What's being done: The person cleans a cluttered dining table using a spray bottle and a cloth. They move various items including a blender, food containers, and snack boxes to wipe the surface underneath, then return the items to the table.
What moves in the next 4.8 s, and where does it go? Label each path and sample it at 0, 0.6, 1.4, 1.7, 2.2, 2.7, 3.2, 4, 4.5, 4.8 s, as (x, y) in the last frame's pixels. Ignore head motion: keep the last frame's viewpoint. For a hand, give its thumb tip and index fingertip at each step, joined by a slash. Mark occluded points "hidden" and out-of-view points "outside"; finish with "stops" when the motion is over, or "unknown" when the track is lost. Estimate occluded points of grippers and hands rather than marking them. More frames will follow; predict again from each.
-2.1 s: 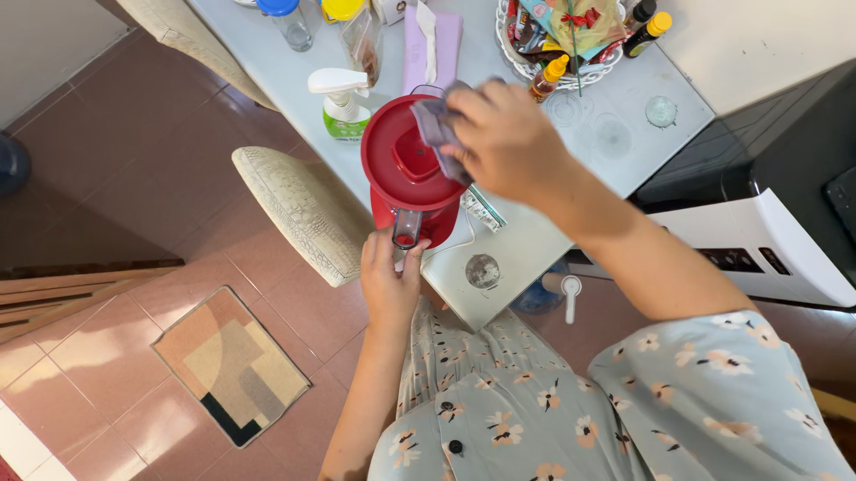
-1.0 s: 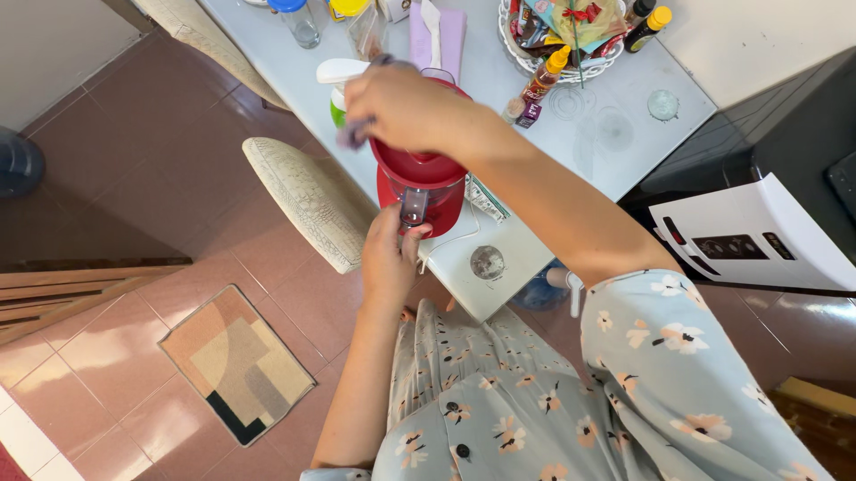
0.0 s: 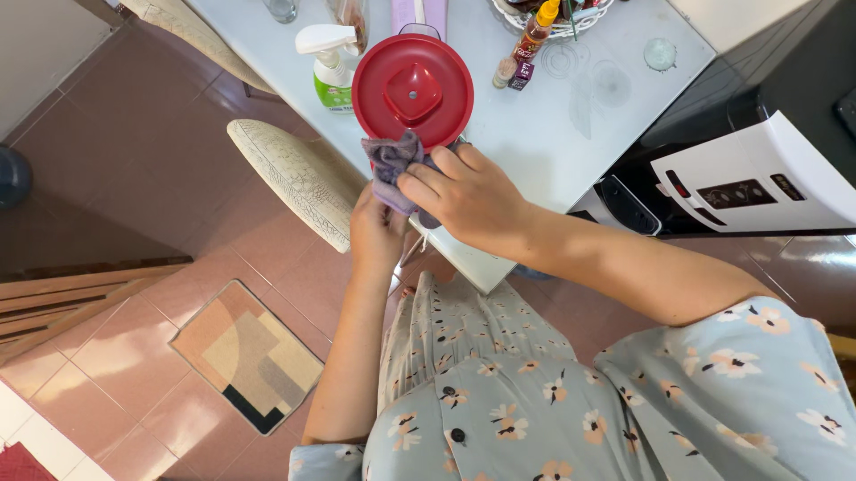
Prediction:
purple-grey cloth: (395, 167) (443, 166) (466, 160) (460, 160) (464, 170) (416, 210) (364, 135) (424, 231) hidden hidden
left hand: (410, 198)/(401, 179) (408, 200)/(401, 175) (417, 218)/(376, 170) (425, 217)/(380, 174) (432, 209)/(377, 176) (385, 220)/(382, 175) (334, 187)/(331, 165) (388, 194)/(377, 144) (424, 202)/(382, 149) (391, 173)/(384, 166)
right hand: (428, 195)/(407, 176) (470, 189)/(465, 159) (461, 195)/(464, 169) (448, 166)/(463, 137) (431, 115)/(426, 94) (426, 220)/(420, 208) (362, 176)/(366, 148) (435, 232)/(434, 226) (420, 101)/(412, 97) (413, 103)/(404, 100)

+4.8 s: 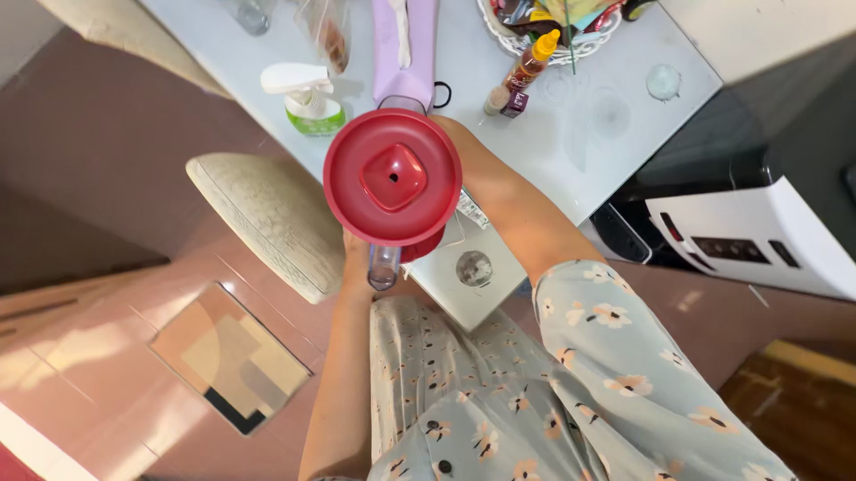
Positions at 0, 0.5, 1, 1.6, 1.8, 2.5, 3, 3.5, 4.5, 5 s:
purple-grey cloth: hidden hidden hidden (461, 192) (457, 225) (558, 172) (567, 162) stops
dark bottle with yellow cap: outside outside outside outside outside outside outside hidden hidden (520, 167)
dark bottle with black cap: outside outside outside outside outside outside outside outside (494, 176) (497, 173)
left hand: (370, 218)/(364, 204) (400, 232)/(382, 216) (430, 242)/(409, 242) (424, 238)/(402, 233) (417, 266)/(398, 243) (518, 239)/(522, 212) (554, 140)/(553, 125) (567, 130)/(570, 119) (483, 184)/(482, 162) (483, 145)/(478, 133)
right hand: (396, 138)/(387, 133) (394, 133)/(380, 135) (370, 140)/(362, 144) (451, 220)/(446, 208) (448, 257)/(433, 252) (567, 182)/(573, 166) outside outside (489, 188)/(498, 163) (615, 62)/(628, 46)

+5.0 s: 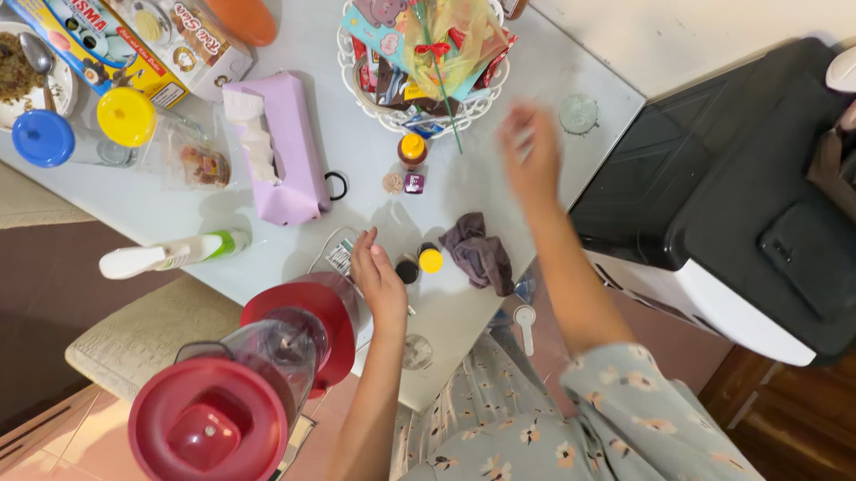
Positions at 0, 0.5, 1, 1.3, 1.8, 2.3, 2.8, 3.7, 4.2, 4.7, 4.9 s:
white and green spray bottle: (174, 253) (174, 253) (174, 253) (174, 253) (174, 253) (174, 253) (174, 253) (188, 251) (425, 296) (531, 272) (535, 241)
amber bottle with white cap: (514, 7) outside (570, 79) (491, 212) (450, 235) (429, 228) (416, 224) stops
white basket of snacks: (423, 60) (423, 60) (421, 52) (409, 55) (364, 61) stops
left hand: (378, 251)/(374, 233) (365, 154)/(357, 145) (378, 117)/(368, 101) (364, 123)/(356, 105) (325, 130)/(319, 115) (332, 136)/(339, 134) (395, 282)/(392, 266) (286, 463)/(277, 443) (437, 358)/(369, 318) (515, 275)/(525, 252) (506, 261)/(511, 218)
right hand: (502, 133)/(514, 114) outside (546, 93)/(589, 74) (481, 231)/(498, 201) (450, 259)/(455, 223) (432, 245)/(431, 213) (452, 228)/(446, 198) (181, 255)/(164, 232) (461, 299)/(439, 276) (530, 268)/(548, 212) (518, 224)/(539, 192)

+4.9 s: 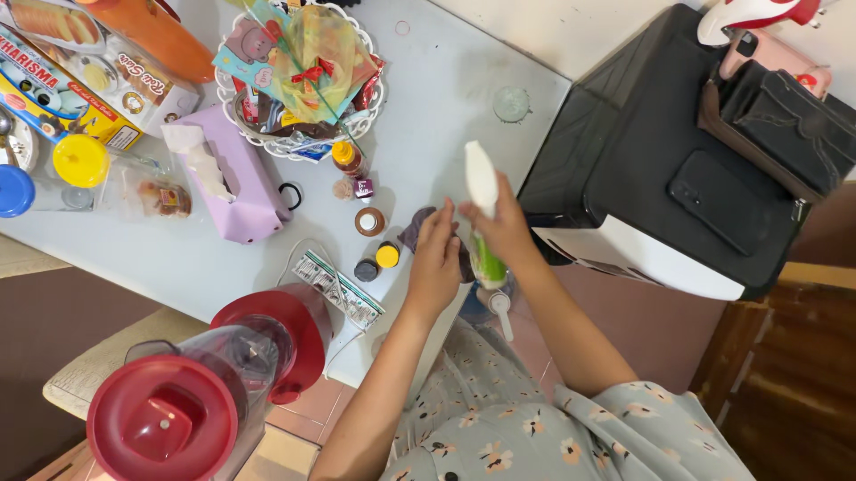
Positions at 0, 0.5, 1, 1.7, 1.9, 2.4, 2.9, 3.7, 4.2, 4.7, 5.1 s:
purple-grey cloth: (417, 230) (417, 230) (417, 230) (417, 230) (417, 230) (431, 185) (479, 111) (418, 90) (398, 16) (422, 33) (422, 33)
white and green spray bottle: (484, 220) (507, 223) (457, 229) (438, 245) (428, 261) (427, 301) (427, 269) (422, 235) (425, 233) (422, 239) (418, 236)
left hand: (453, 239)/(450, 199) (433, 236)/(425, 203) (477, 229)/(451, 181) (455, 225)/(446, 207) (438, 246)/(443, 239) (443, 294)/(424, 259) (442, 258)/(417, 218) (434, 219)/(405, 186) (437, 217)/(407, 180) (434, 223)/(406, 191) (430, 221)/(400, 187)
right hand: (461, 205)/(477, 173) (493, 197)/(511, 183) (442, 218)/(458, 176) (447, 261)/(439, 199) (475, 199)/(470, 178) (437, 224)/(430, 200) (455, 131)/(456, 112) (402, 125)/(391, 105) (385, 36)/(376, 13) outside outside

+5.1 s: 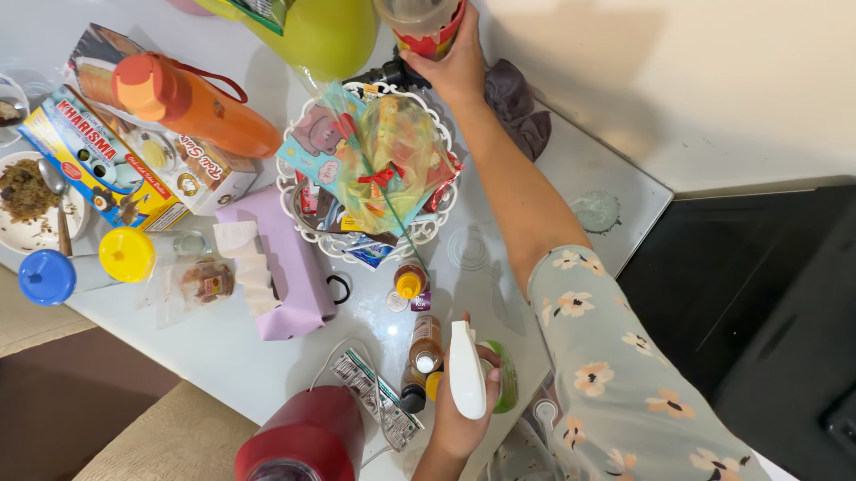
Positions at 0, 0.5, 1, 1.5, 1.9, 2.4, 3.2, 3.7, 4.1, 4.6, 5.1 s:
purple-grey cloth: (516, 110) (516, 110) (516, 110) (516, 110) (516, 110) (497, 103) (470, 84) (450, 84) (407, 24) (435, 38) (535, 122)
white and green spray bottle: (475, 370) (481, 423) outside outside (372, 352) (430, 173) (375, 164) (379, 164) (382, 160) (376, 165) (392, 168)
clear jar with red label and black base: (425, 24) (488, 53) (498, 279) (478, 318) stops
left hand: (496, 372)/(464, 318) (506, 431)/(480, 363) outside/(448, 416) outside/(443, 445) (414, 339)/(369, 268) (462, 175)/(423, 132) (408, 136)/(397, 108) (407, 136)/(398, 104) (410, 132)/(399, 102) (404, 141)/(399, 112) (422, 148)/(412, 109)
right hand: (404, 56)/(455, 2) (464, 78)/(546, 12) (475, 301)/(525, 265) (458, 334)/(504, 286) (540, 212)/(537, 185) (479, 147)/(489, 112) (445, 120)/(441, 94) (435, 128)/(423, 96) (395, 59)/(372, 38) (414, 62)/(407, 25) (515, 138)/(511, 108)

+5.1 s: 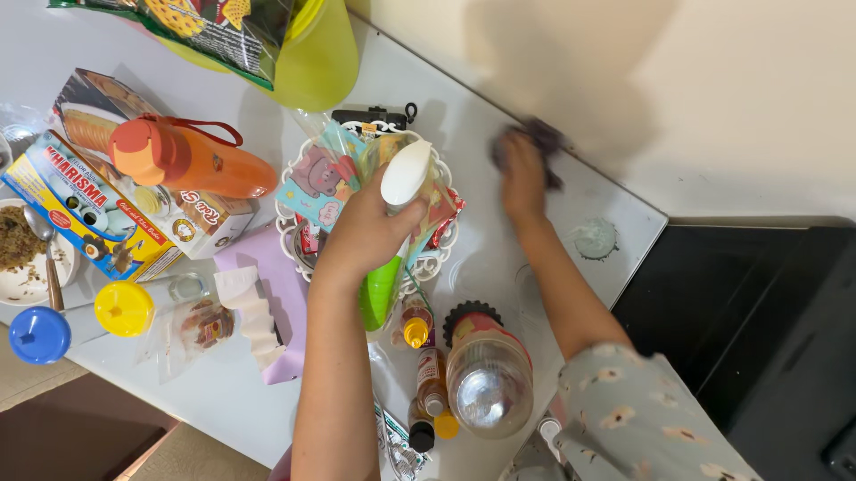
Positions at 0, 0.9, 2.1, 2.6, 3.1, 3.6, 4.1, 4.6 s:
purple-grey cloth: (530, 150) (412, 63) (469, 127) (600, 214) (548, 162) (599, 205) (600, 305) hidden
white and green spray bottle: (395, 220) (382, 214) (411, 226) (429, 217) (484, 233) (529, 252) (616, 276) (655, 356)
left hand: (424, 202)/(412, 159) (407, 195)/(398, 165) (441, 204)/(427, 158) (464, 218)/(450, 170) (514, 244)/(505, 187) (546, 274)/(553, 216) (632, 297)/(640, 238) (680, 370)/(675, 320)
right hand: (510, 166)/(506, 138) (398, 82)/(392, 44) (443, 154)/(426, 128) (576, 199)/(600, 183) (522, 158)/(524, 138) (571, 200)/(584, 178) (556, 296)/(578, 274) (575, 311)/(591, 291)

